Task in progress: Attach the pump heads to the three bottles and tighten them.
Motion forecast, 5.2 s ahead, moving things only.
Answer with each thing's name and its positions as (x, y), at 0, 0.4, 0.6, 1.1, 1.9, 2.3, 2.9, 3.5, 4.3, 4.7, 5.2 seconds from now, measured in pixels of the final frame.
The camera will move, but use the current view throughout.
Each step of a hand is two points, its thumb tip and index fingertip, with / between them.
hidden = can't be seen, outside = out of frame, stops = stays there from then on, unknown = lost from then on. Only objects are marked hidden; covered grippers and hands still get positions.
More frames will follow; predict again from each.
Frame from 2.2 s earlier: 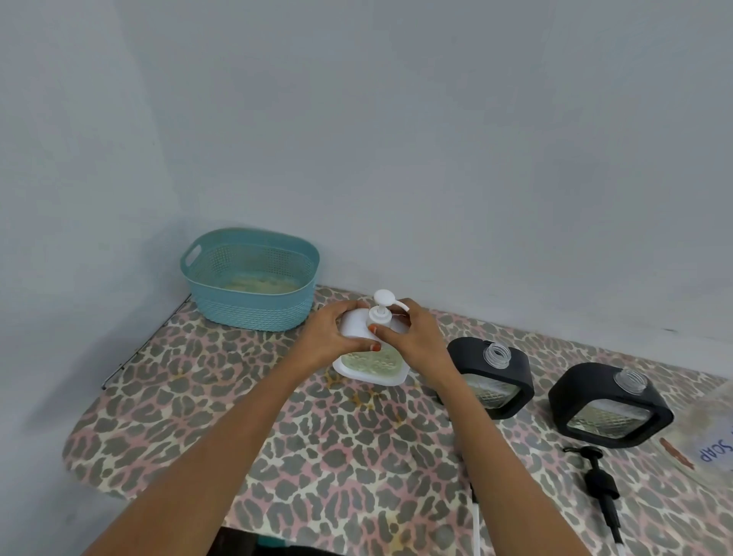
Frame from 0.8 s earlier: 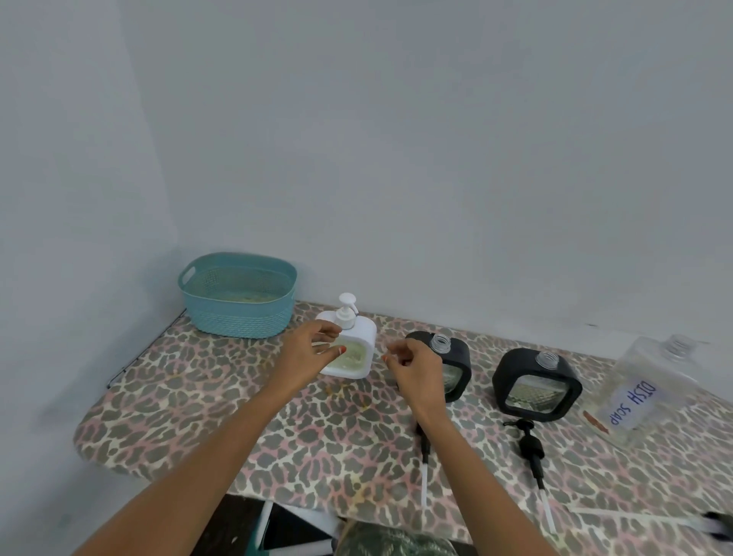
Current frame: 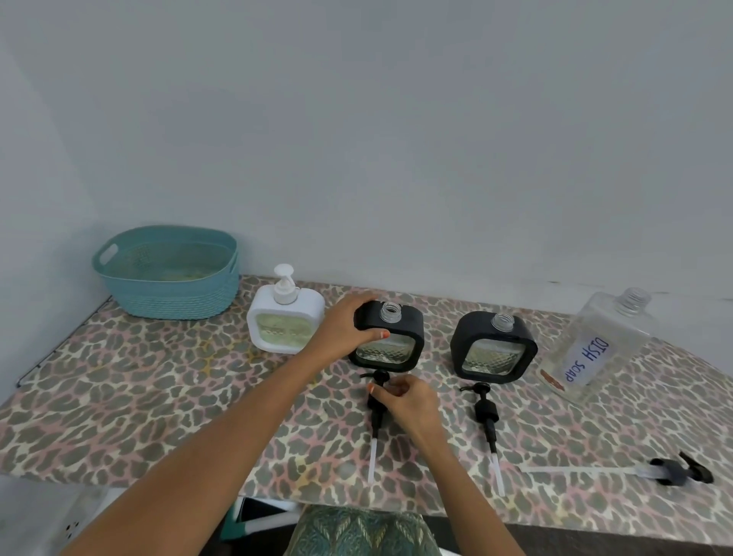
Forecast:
black pump head: (377, 404) (382, 403) (395, 386) (433, 244) (398, 297) stops
right hand: (372, 381)/(386, 385) (371, 387)/(380, 393) (382, 373)/(395, 376) (421, 243)/(430, 239) (388, 306)/(396, 296) (379, 309)/(393, 297) (380, 311)/(394, 296) (379, 312)/(397, 296) (373, 310)/(394, 291) (381, 311)/(393, 298) (389, 315)/(389, 294)

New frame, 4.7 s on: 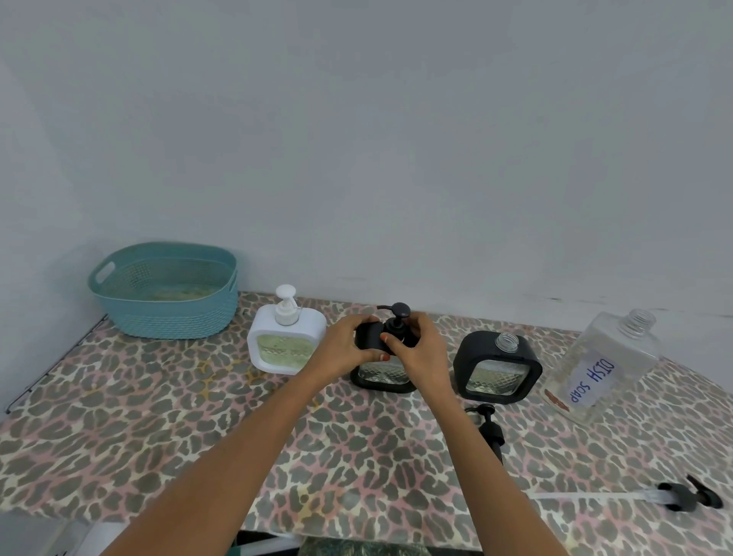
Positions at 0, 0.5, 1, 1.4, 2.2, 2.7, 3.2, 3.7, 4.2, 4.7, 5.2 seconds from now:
left hand: (388, 352)/(377, 317) (387, 353)/(377, 316) (388, 353)/(377, 317) (387, 353)/(376, 316) (388, 353)/(377, 317) (387, 352)/(376, 314) (388, 353)/(376, 317) (387, 351)/(375, 317) (392, 361)/(387, 332) (482, 366)/(474, 335) (505, 356)/(485, 320)
right hand: (384, 331)/(396, 318) (392, 336)/(392, 314) (387, 335)/(398, 306) (381, 330)/(400, 317) (384, 333)/(391, 317) (380, 329)/(398, 323) (378, 326)/(398, 323) (396, 337)/(404, 317) (443, 361)/(440, 353) (497, 401)/(501, 396) (479, 422)/(490, 433)

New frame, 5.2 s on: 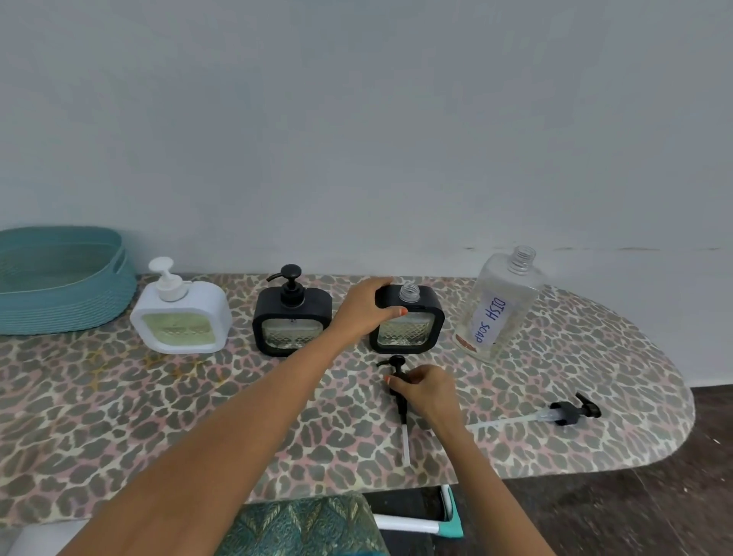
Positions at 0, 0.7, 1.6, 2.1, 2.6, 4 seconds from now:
black pump head: (400, 384) (444, 273) (414, 276) stops
right hand: (387, 373)/(402, 382) (436, 263)/(439, 269) (413, 285)/(416, 271) (395, 291)/(416, 281) stops

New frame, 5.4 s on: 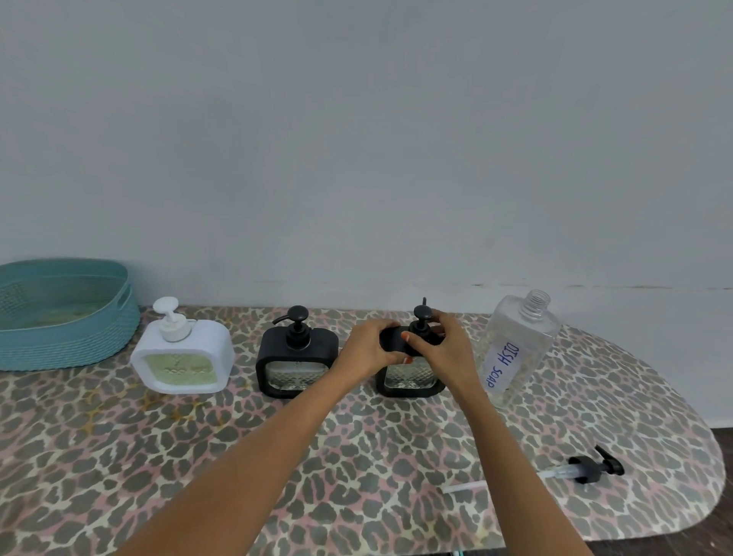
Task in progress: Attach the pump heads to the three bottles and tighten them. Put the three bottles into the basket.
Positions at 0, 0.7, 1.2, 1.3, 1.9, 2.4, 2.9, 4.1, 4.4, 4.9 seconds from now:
white soap bottle: (183, 358) (183, 358) (183, 358) (183, 358) (183, 358) (183, 358) (183, 358) (159, 358) (89, 322) (7, 265)
white pump head: (171, 318) (171, 318) (171, 318) (171, 318) (171, 318) (171, 318) (171, 318) (165, 313) (91, 264) outside
black soap bottle: (410, 362) (408, 363) (406, 364) (406, 363) (411, 359) (426, 353) stops
left hand: (411, 356)/(399, 320) (412, 356)/(398, 318) (412, 355)/(398, 320) (411, 355)/(399, 321) (404, 352)/(395, 322) (331, 377)/(327, 338) (167, 374)/(163, 333) (148, 360)/(139, 314) (72, 318)/(58, 275) outside
right hand: (408, 330)/(419, 311) (405, 331)/(420, 324) (402, 328)/(421, 326) (401, 329)/(421, 326) (429, 347)/(432, 336) (364, 373)/(371, 356) (219, 374)/(236, 350) (169, 361)/(187, 319) (101, 322)/(124, 273) (39, 263)/(40, 214)

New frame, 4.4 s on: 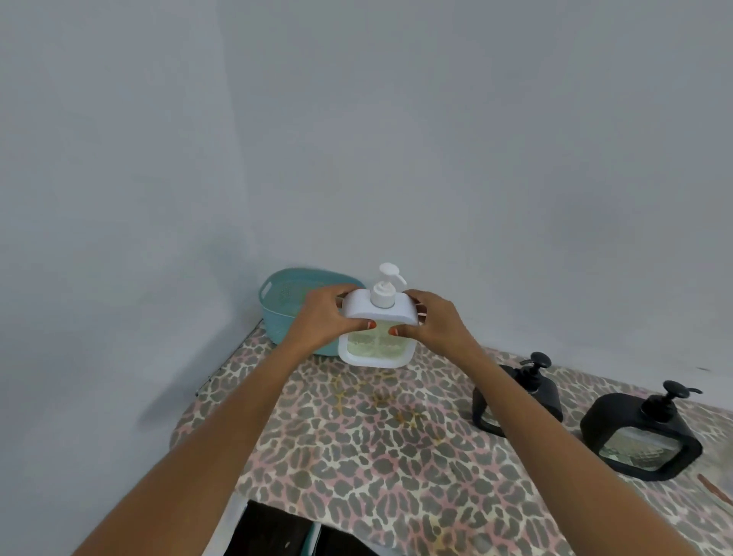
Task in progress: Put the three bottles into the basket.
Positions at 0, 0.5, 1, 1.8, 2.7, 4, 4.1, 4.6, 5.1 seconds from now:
white soap bottle: (378, 328) (324, 275) (300, 293) (292, 300) (284, 295) stops
white pump head: (386, 284) (328, 233) (302, 266) (290, 271) stops
black soap bottle: (521, 401) (521, 401) (521, 401) (521, 401) (521, 401) (517, 404) (516, 404) (482, 375) (398, 298)
black pump head: (533, 370) (533, 370) (533, 370) (533, 370) (533, 370) (526, 367) (526, 368) (488, 332) (401, 253)
left hand: (375, 323)/(362, 288) (317, 269)/(304, 243) (305, 297)/(278, 281) (299, 295)/(268, 287) (333, 330)/(318, 311) (509, 399)/(503, 358) (508, 399)/(505, 362) (474, 371)/(468, 338) (388, 293)/(384, 264)
right hand: (388, 330)/(399, 294) (340, 275)/(340, 239) (320, 288)/(304, 263) (310, 293)/(289, 277) (358, 321)/(354, 303) (522, 405)/(535, 369) (521, 406)/(531, 371) (489, 377)/(494, 335) (408, 300)/(408, 267)

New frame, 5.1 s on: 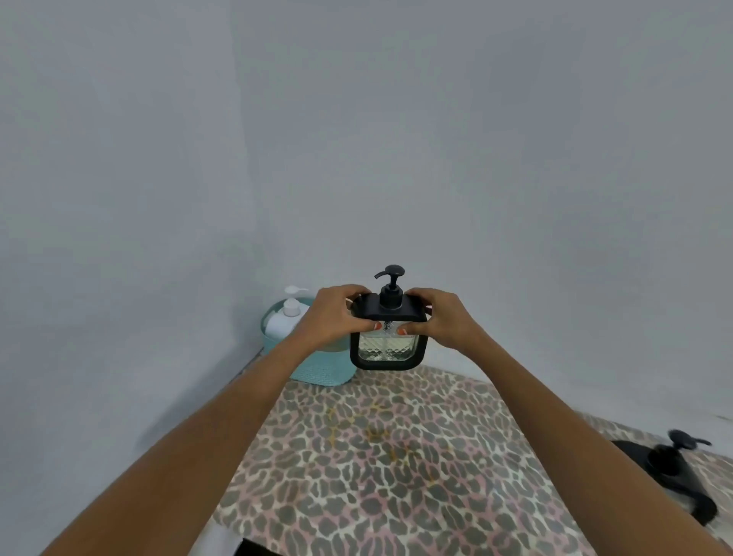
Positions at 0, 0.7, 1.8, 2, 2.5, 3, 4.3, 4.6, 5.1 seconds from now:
black soap bottle: (388, 331) (333, 316) (317, 330) stops
black pump head: (392, 287) (329, 283) (316, 306) stops
black soap bottle: (670, 481) (670, 481) (670, 481) (670, 481) (670, 481) (670, 481) (627, 483) (624, 483) (549, 424)
black pump head: (671, 452) (671, 452) (671, 452) (671, 452) (671, 452) (671, 452) (652, 444) (648, 445) (569, 379)
left hand: (377, 325)/(375, 297) (328, 313)/(311, 294) (317, 333)/(292, 315) (314, 334)/(293, 317) (333, 336)/(321, 319) (404, 371)/(392, 346) (637, 483)/(617, 434) (630, 486)/(613, 436) (553, 426)/(541, 380)
right hand: (399, 333)/(401, 301) (347, 312)/(335, 285) (328, 316)/(313, 303) (331, 322)/(318, 305) (353, 327)/(353, 315) (434, 366)/(438, 348) (653, 495)/(669, 451) (656, 499)/(659, 454) (571, 438)/(574, 392)

